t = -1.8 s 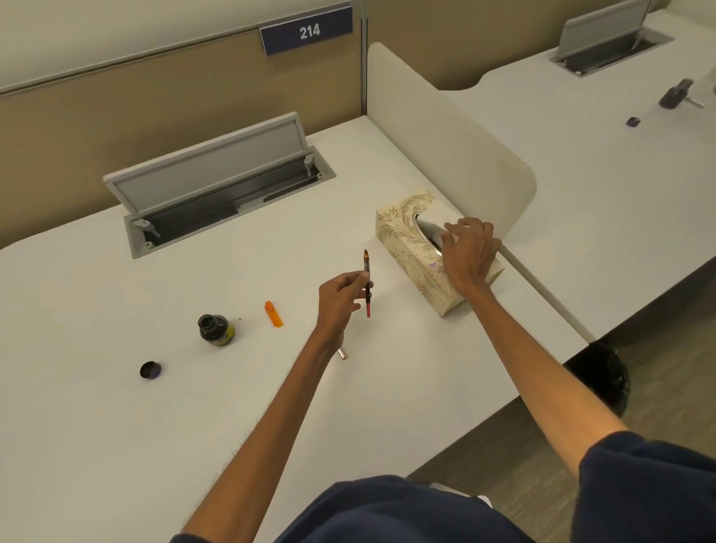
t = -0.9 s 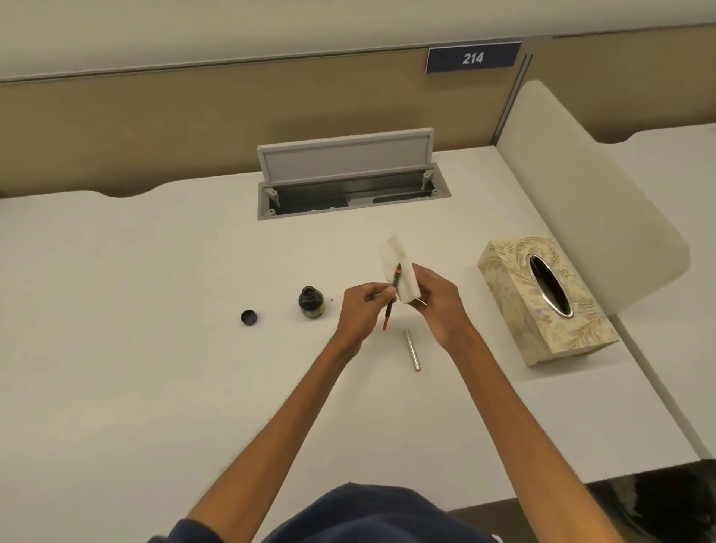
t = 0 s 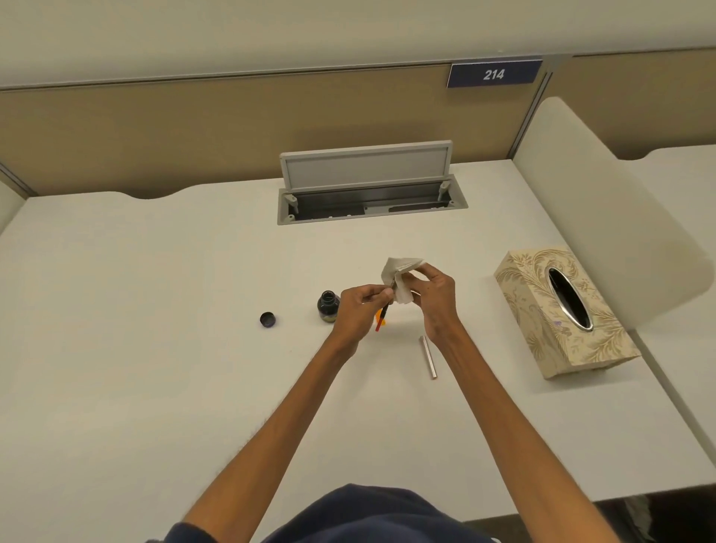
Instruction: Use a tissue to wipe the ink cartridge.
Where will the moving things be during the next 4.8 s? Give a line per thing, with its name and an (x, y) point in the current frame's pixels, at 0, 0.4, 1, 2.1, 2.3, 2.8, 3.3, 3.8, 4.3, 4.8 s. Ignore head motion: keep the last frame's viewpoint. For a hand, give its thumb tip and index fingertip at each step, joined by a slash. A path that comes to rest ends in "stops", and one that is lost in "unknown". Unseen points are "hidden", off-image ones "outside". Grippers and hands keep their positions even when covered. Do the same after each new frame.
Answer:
white tissue: (399, 275) (394, 279) (396, 283) (393, 278) (392, 282) (412, 268) (398, 293) (400, 297) (395, 301) (399, 307)
right hand: (403, 277)/(399, 267) (406, 260)/(398, 266) (398, 269)/(400, 262) (404, 271)/(399, 262) (399, 272)/(404, 268) (417, 256)/(431, 258) (400, 282)/(400, 276) (411, 286)/(404, 281) (401, 291)/(396, 282) (405, 306)/(396, 295)

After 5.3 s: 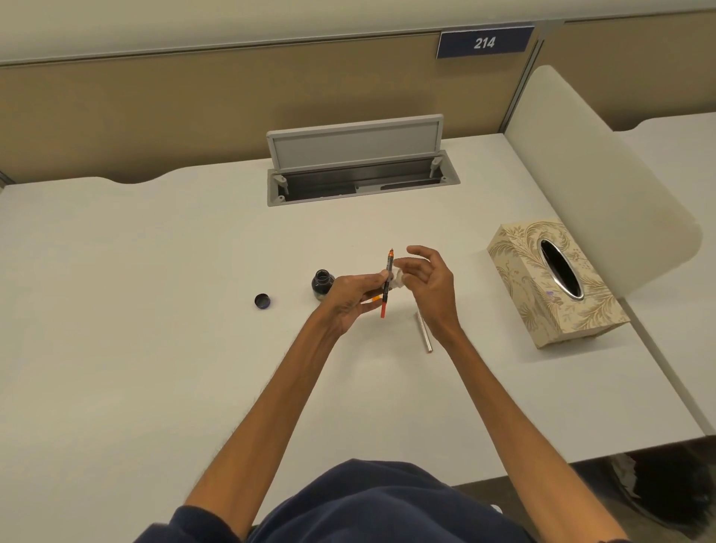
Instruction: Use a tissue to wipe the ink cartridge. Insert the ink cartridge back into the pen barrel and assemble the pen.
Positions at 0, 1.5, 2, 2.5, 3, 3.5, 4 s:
white tissue: (396, 278) (381, 254) (396, 267) (393, 275) (399, 270) stops
ink cartridge with orange nib: (387, 284) (375, 261) (387, 265) stops
silvery pen barrel: (424, 333) (389, 317) (394, 295) (392, 294) (396, 290) stops
left hand: (387, 276)/(393, 280) (373, 254)/(377, 259) (386, 266)/(392, 268) (387, 258)/(389, 272) (385, 264)/(395, 268) stops
right hand: (407, 277)/(407, 253) (387, 304)/(385, 306) (392, 284)/(392, 289) (391, 286)/(393, 289) (406, 280)/(396, 281) (405, 279)/(389, 291) (402, 281)/(388, 292)

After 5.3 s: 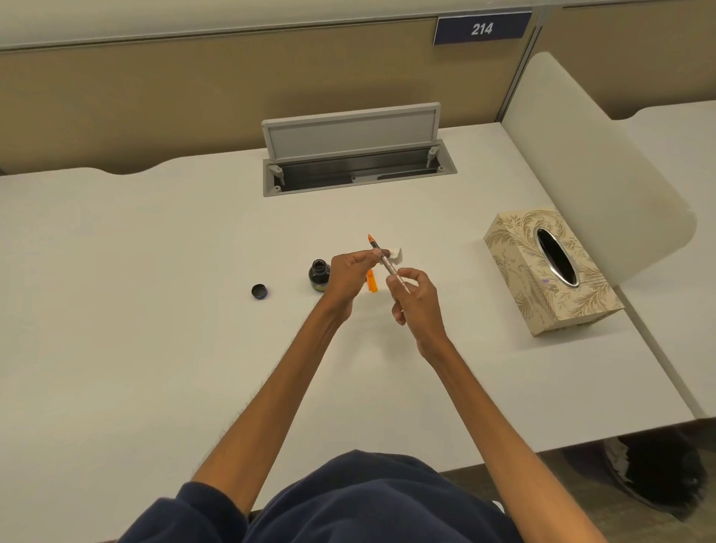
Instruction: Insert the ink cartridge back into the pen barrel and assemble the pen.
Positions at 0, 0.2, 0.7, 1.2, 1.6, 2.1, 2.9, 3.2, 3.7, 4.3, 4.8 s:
white tissue: (396, 256) (396, 254) (394, 251) (392, 250) (396, 250) (395, 264) (385, 270) (383, 268) (382, 277) (380, 277) (372, 285)
ink cartridge with orange nib: (380, 254) (381, 253) (378, 253) (375, 252) (378, 253) (381, 253) (369, 259) (369, 261) (369, 263) (387, 256) (406, 281)
silvery pen barrel: (397, 277) (393, 274) (388, 272) (390, 281) (391, 285) (391, 285) (380, 287) (380, 290) (379, 295) (394, 283) (413, 301)
left hand: (379, 251)/(389, 254) (379, 250)/(390, 254) (377, 249)/(389, 253) (374, 251)/(386, 252) (377, 253)/(390, 253) (382, 255)/(390, 268) (372, 262)/(383, 268) (370, 265)/(380, 268) (374, 270)/(380, 272) (375, 277)/(374, 270) (367, 291)/(353, 286)
right hand: (392, 272)/(394, 275) (404, 268)/(385, 285) (393, 271)/(378, 289) (386, 266)/(376, 277) (387, 268)/(374, 281) (387, 267)/(373, 276) (391, 264)/(391, 263) (384, 266)/(381, 265) (387, 271)/(389, 265) (392, 275)/(394, 272) (414, 299)/(413, 294)

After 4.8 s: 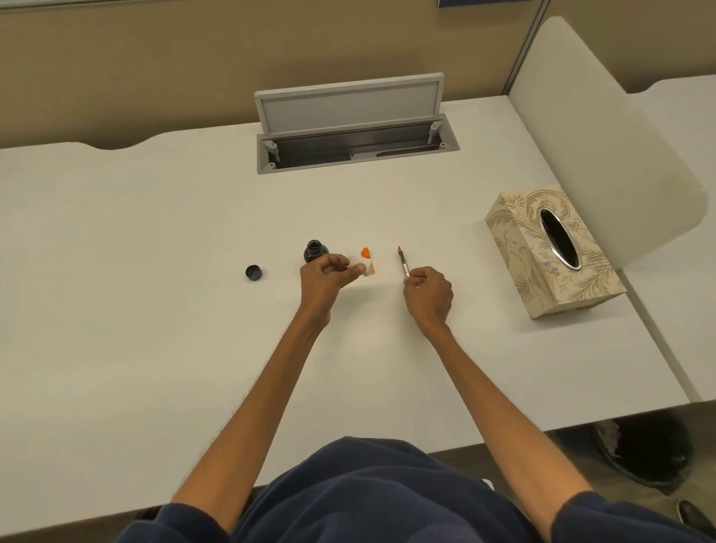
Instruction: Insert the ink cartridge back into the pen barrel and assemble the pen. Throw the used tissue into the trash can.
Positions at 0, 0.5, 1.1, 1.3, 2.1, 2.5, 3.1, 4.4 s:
white tissue: (368, 266) (361, 276) (350, 277) (341, 294) (167, 370) (12, 449) outside outside
left hand: (363, 273)/(349, 268) (357, 277)/(344, 272) (348, 285)/(342, 275) (334, 305)/(332, 294) (155, 372)/(169, 366) (16, 453)/(27, 432) outside outside
right hand: (411, 281)/(411, 276) (408, 282)/(412, 274) (349, 276)/(352, 270) (334, 294)/(338, 286) (175, 374)/(169, 385) (29, 459)/(14, 457) outside outside

